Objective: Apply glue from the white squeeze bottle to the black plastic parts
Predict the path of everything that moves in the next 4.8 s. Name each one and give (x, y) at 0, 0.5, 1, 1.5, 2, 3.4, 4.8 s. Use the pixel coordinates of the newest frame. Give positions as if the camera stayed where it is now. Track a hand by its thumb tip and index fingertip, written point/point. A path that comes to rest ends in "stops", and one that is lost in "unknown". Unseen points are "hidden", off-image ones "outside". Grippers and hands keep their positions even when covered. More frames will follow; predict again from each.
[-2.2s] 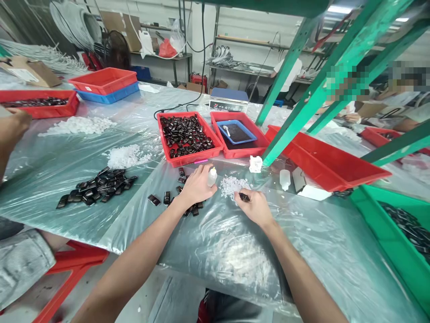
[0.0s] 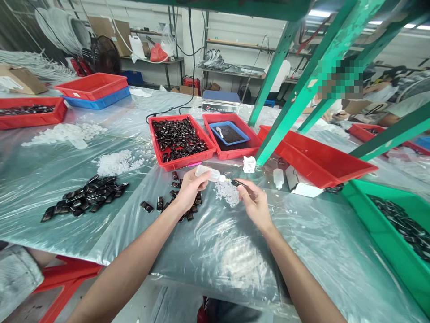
white squeeze glue bottle: (209, 174) (209, 175) (210, 175) (209, 174) (208, 173) (208, 174) (192, 164)
small black plastic part: (236, 183) (234, 185) (234, 185) (233, 186) (234, 184) (235, 183) (207, 220)
left hand: (213, 171)/(214, 174) (212, 169)/(211, 178) (211, 170)/(211, 178) (212, 170)/(211, 178) (210, 169)/(212, 176) (210, 169)/(212, 174) (188, 156)/(195, 163)
right hand: (238, 185)/(233, 181) (237, 187)/(231, 184) (237, 187)/(231, 184) (237, 187)/(231, 184) (238, 186)/(231, 179) (237, 190)/(235, 180) (195, 204)/(196, 203)

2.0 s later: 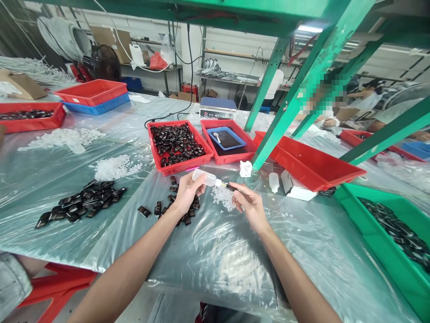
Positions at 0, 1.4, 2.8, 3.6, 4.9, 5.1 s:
white squeeze glue bottle: (206, 178) (206, 178) (190, 168) (194, 170) (205, 178) (205, 177)
small black plastic part: (230, 188) (232, 187) (204, 224) stops
small black plastic part: hidden hidden hidden (236, 199) (230, 189) (230, 189)
left hand: (208, 173)/(210, 180) (207, 174)/(210, 179) (186, 161)/(192, 168) (190, 164)/(197, 168) (203, 172)/(208, 176) (204, 173)/(207, 178)
right hand: (234, 190)/(228, 183) (233, 193)/(232, 184) (192, 208)/(193, 207) (228, 194)/(239, 205) (233, 188)/(228, 190) (233, 188)/(227, 190)

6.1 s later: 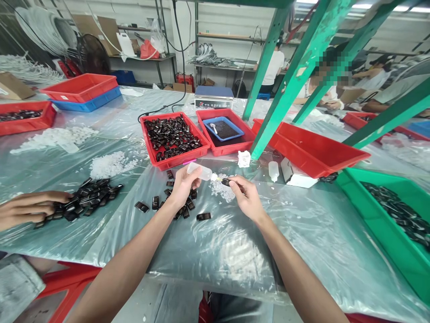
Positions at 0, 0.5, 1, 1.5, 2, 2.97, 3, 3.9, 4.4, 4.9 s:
white squeeze glue bottle: (202, 171) (201, 171) (201, 170) (200, 170) (200, 170) (198, 169) (198, 170) (191, 165) stops
small black plastic part: (226, 182) (226, 182) (226, 179) (226, 179) (227, 180) (228, 179) (228, 179) (214, 220) (208, 232) (208, 232)
left hand: (202, 167)/(203, 173) (203, 167)/(203, 174) (201, 165)/(203, 171) (200, 165)/(203, 171) (200, 165)/(202, 172) (198, 164)/(202, 170) (197, 164)/(201, 169) (187, 157)/(193, 165) stops
right hand: (230, 180)/(226, 186) (230, 181)/(225, 185) (230, 179)/(222, 177) (227, 182)/(223, 175) (227, 183)/(225, 176) (227, 182)/(226, 176) (227, 182)/(227, 176) (205, 227)/(200, 225) (193, 219)/(188, 213) (201, 213)/(200, 210)

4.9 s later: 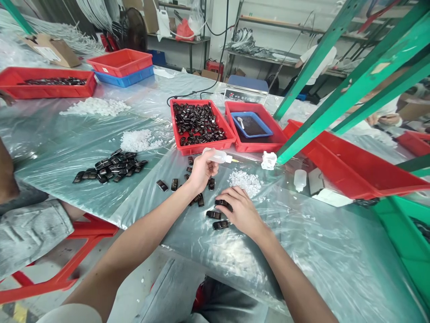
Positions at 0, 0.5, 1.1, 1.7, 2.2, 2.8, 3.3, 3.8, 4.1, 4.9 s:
white squeeze glue bottle: (218, 156) (221, 158) (225, 162) (224, 162) (226, 165) stops
small black plastic part: (223, 204) (252, 180) (251, 178) (251, 178) (250, 181) stops
left hand: (217, 147)/(219, 157) (219, 151)/(222, 157) (226, 156)/(226, 164) (225, 156)/(225, 164) (229, 160)/(229, 166) stops
right hand: (216, 205)/(216, 202) (253, 177)/(244, 174) (254, 179)/(244, 171) (254, 179)/(244, 171) (254, 179)/(240, 175) (254, 180)/(240, 176) (253, 180)/(240, 176) (255, 179)/(241, 177) (249, 183)/(244, 173) (248, 185)/(245, 173)

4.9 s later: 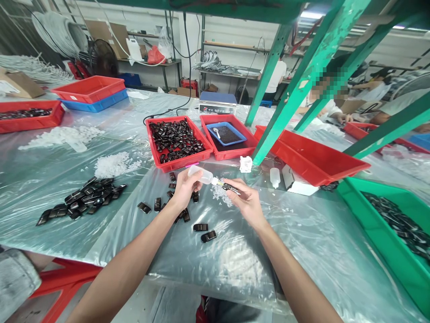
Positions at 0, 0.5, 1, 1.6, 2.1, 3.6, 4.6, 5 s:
white squeeze glue bottle: (203, 176) (203, 175) (203, 175) (202, 167) (202, 178) stops
small black plastic part: (229, 188) (229, 187) (229, 187) (239, 177) (242, 179) (227, 183) (222, 192) (223, 222)
left hand: (203, 171)/(205, 176) (203, 170)/(205, 175) (203, 170)/(205, 174) (204, 170)/(203, 167) (208, 182)/(203, 170) (213, 192)/(212, 195) (217, 189)/(222, 190) (215, 202)/(220, 206)
right hand: (226, 191)/(222, 180) (226, 191)/(223, 180) (226, 191)/(223, 180) (239, 178)/(234, 173) (246, 174)/(240, 182) (226, 186)/(225, 183) (222, 194)/(220, 191) (213, 227)/(221, 228)

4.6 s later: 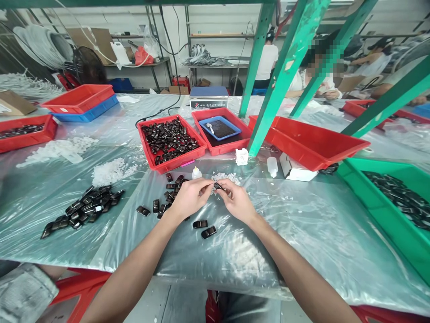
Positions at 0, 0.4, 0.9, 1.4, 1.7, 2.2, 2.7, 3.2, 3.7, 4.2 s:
small black plastic part: (200, 223) (200, 223) (200, 223) (200, 223) (200, 223) (200, 223) (200, 223) (200, 223) (220, 188) (217, 186)
small black plastic part: (208, 231) (208, 231) (210, 224) (219, 188) (220, 188) (217, 191) (218, 199) (211, 221) (229, 187) (228, 187)
small black plastic part: (218, 187) (221, 216) (225, 215) (238, 190) (240, 190) (234, 193) (221, 194) (228, 192) (235, 189) (234, 189)
left hand: (213, 185)/(218, 185) (213, 198)/(219, 201) (216, 194)/(217, 196) (215, 185)/(213, 189) (215, 185)/(213, 188) (219, 189)/(216, 191) (218, 183)/(214, 182) (211, 193)/(212, 195) (213, 184)/(213, 187) (217, 181)/(213, 184)
right hand: (219, 189)/(216, 186) (212, 223)/(219, 223) (213, 225)/(215, 224) (220, 191)/(225, 191) (222, 191)/(226, 192) (220, 193)/(224, 195) (215, 181)/(215, 194) (200, 230)/(199, 222) (219, 188)/(223, 197) (218, 185)/(219, 192)

